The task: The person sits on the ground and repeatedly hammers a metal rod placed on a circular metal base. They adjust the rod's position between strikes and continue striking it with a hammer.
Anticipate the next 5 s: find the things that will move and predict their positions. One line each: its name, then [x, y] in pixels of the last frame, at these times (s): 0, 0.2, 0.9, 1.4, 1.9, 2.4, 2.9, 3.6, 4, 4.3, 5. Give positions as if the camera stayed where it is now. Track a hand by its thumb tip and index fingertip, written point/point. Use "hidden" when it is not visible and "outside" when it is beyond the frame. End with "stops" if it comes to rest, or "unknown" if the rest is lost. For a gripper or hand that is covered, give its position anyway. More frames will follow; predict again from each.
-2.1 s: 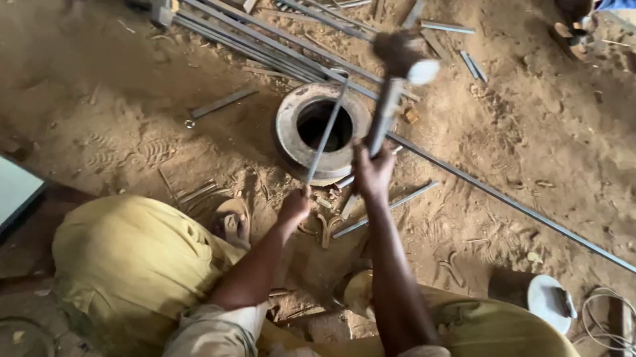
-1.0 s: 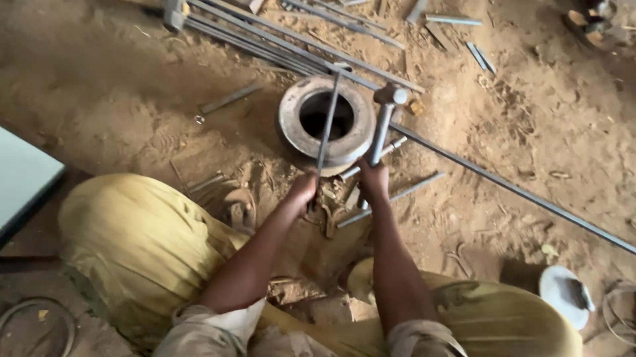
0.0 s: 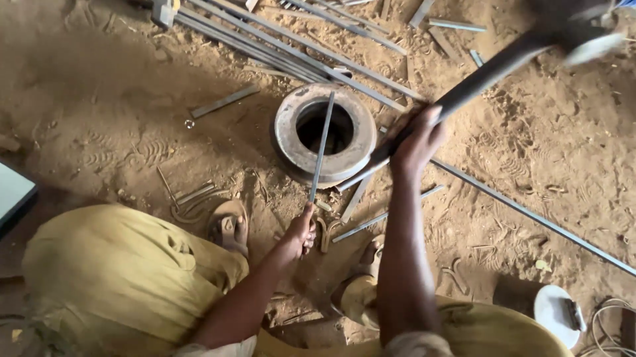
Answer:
metal-handled hammer: [502, 64] [514, 35] [460, 30] [354, 94] [378, 77] [364, 136] [465, 53] [508, 54] [364, 118] [362, 137] [368, 140]
short square metal rod: [321, 154] [324, 155] [330, 155] [326, 160] [331, 156] [324, 161] [329, 153] [330, 152] [331, 156] [334, 149] [353, 124]
left hand: [309, 203]/[311, 227] [313, 204]/[310, 231] [319, 203]/[315, 230] [314, 205]/[313, 231] [321, 204]/[323, 232] [318, 209]/[314, 223] [317, 206]/[317, 227] [318, 207]/[316, 225] [317, 204]/[317, 220] [328, 190]/[332, 201] [351, 145]/[362, 148]
right hand: [435, 108]/[414, 113] [436, 74]/[418, 80] [407, 84]/[406, 77] [357, 134]/[351, 143] [366, 113]/[370, 113] [356, 148]/[348, 156] [411, 96]/[409, 92] [426, 105]/[415, 115] [353, 141]/[353, 147] [351, 160]/[346, 164] [358, 168]/[345, 175]

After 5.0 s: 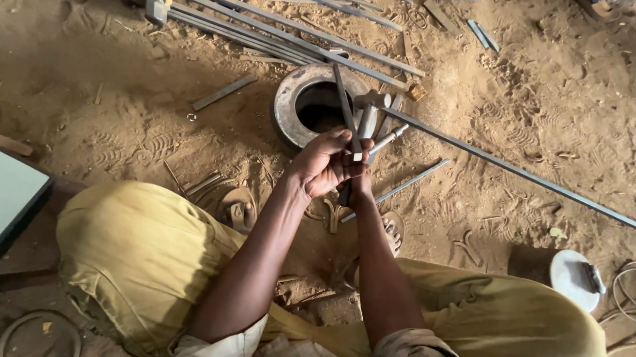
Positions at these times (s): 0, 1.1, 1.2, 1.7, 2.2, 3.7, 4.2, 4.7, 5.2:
metal-handled hammer: [366, 127] [443, 66] [460, 60] [390, 96] [338, 138] [373, 110] [359, 130] [331, 151] [353, 125]
short square metal rod: [347, 109] [323, 99] [322, 95] [312, 95] [323, 94] [312, 111] [309, 112] [298, 113] [314, 131]
left hand: [345, 130]/[357, 133] [312, 153]/[311, 163] [311, 152]/[315, 166] [315, 161]/[320, 183] [317, 160]/[321, 179] [316, 165]/[319, 173] [312, 167]/[315, 172] [307, 168]/[314, 179] [310, 173]/[314, 192]
right hand: [357, 156]/[344, 164] [394, 112]/[402, 102] [408, 92]/[401, 93] [368, 123]/[366, 136] [334, 161]/[338, 151] [346, 134]/[349, 143] [342, 154]/[345, 163] [326, 173]/[332, 177] [336, 150]/[341, 155]

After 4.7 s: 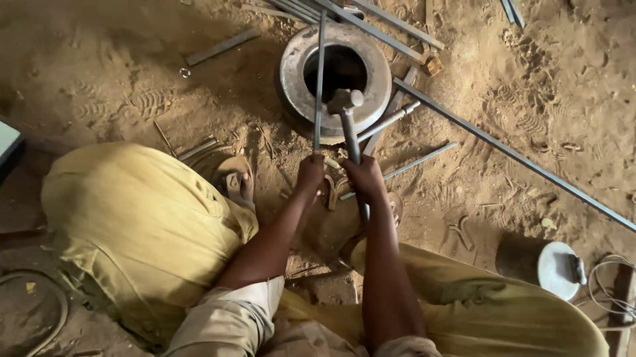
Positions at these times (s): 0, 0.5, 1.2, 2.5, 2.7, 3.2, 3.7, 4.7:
metal-handled hammer: [351, 137] [381, 113] [377, 122] [357, 139] [356, 139] [359, 140] [365, 133] [365, 131]
short square metal rod: [319, 89] [335, 111] [337, 114] [390, 75] [392, 76] [392, 76] [381, 81] [380, 72]
left hand: [320, 151]/[327, 164] [323, 156]/[326, 178] [325, 159]/[327, 179] [389, 110]/[404, 94] [393, 109]/[411, 89] [393, 109]/[410, 90] [384, 102]/[406, 103] [382, 102]/[407, 99]
right hand: [342, 160]/[348, 165] [358, 138]/[362, 144] [359, 148]/[365, 154] [343, 142]/[350, 129] stops

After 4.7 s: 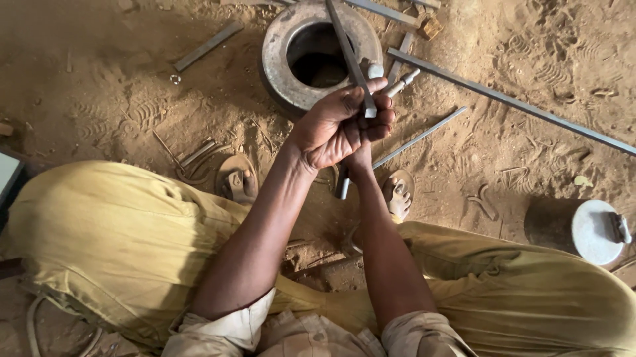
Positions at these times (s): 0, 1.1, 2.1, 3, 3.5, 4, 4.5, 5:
metal-handled hammer: [362, 119] [363, 115] [361, 116] [363, 118] [364, 117] [371, 105] [424, 31] [369, 81]
short square metal rod: [349, 55] [351, 51] [341, 50] [348, 52] [352, 51] [346, 72] [335, 81] [333, 74]
left hand: [354, 86]/[387, 79] [352, 81]/[384, 73] [347, 79]/[374, 74] [349, 78]/[367, 89] [359, 77]/[374, 81] [358, 129]/[351, 132] [326, 149]/[327, 170] [325, 137]/[329, 152]
right hand: [340, 133]/[346, 120] [344, 128]/[348, 117] [341, 133]/[343, 124] [348, 129]/[348, 121] [347, 130]/[348, 121] [360, 126]/[357, 129] [400, 63]/[386, 75] [359, 96]/[357, 111]

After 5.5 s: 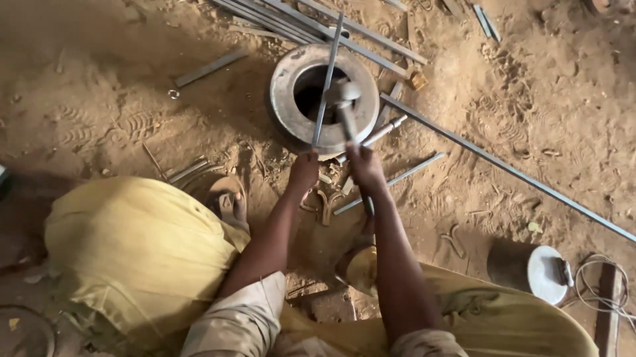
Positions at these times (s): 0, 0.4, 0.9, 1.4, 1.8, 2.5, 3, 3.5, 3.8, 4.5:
metal-handled hammer: [350, 124] [377, 130] [368, 128] [365, 132] stops
short square metal rod: [327, 87] [337, 92] [363, 74] [373, 73] [375, 70] [381, 74] [380, 73] [383, 73] [389, 78] [387, 85]
left hand: [319, 145]/[321, 156] [332, 137]/[336, 148] [357, 100]/[383, 101] [366, 90]/[392, 96] [370, 87]/[396, 94] [380, 93]/[407, 100] [377, 95]/[410, 96] [378, 96]/[408, 92] [383, 100]/[406, 108] [379, 102]/[398, 122]
right hand: [354, 135]/[355, 152] [371, 141]/[364, 152] [360, 146]/[360, 147] [359, 143]/[359, 148] [361, 142]/[360, 148] [360, 153]/[361, 148] [357, 147]/[357, 147] [357, 145]/[357, 146] [350, 150]/[358, 146] [350, 151]/[359, 138]

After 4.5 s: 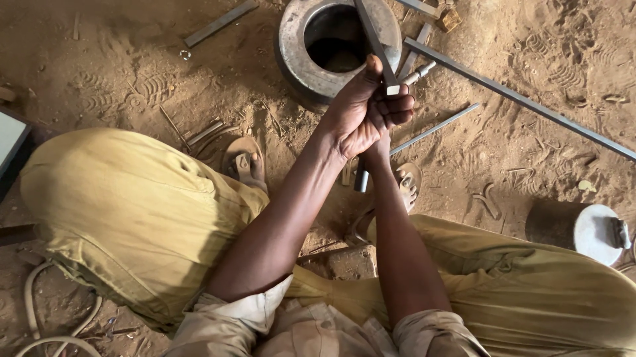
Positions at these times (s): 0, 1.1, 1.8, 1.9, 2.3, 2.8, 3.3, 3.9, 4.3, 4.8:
metal-handled hammer: [374, 107] [375, 83] [363, 99] [367, 84] [319, 99] [320, 89] [320, 86] [327, 77] [337, 84] [341, 91]
short square metal rod: [374, 40] [345, 48] [346, 60] [333, 74] [296, 48] [410, 35] [432, 103] [426, 86] [429, 104] [429, 104]
short square metal rod: [421, 136] [421, 136] [421, 136] [421, 136] [421, 136] [421, 136] [421, 136] [421, 136] [470, 92] [496, 97]
left hand: [366, 59]/[391, 79] [332, 110]/[336, 126] [331, 132]/[333, 151] [324, 136]/[326, 146] [280, 118]/[281, 126] [345, 103]/[346, 110] [388, 122]/[381, 128] [363, 116]/[364, 111] [370, 152]/[362, 146] [392, 146]/[384, 145]
right hand: [357, 124]/[365, 110] [357, 111]/[361, 122] [353, 118]/[357, 128] [358, 120]/[362, 127] [321, 120]/[323, 130] [318, 109]/[315, 118] [315, 108]/[312, 118] [325, 97]/[323, 107] [333, 101]/[332, 109] [337, 105]/[334, 115]

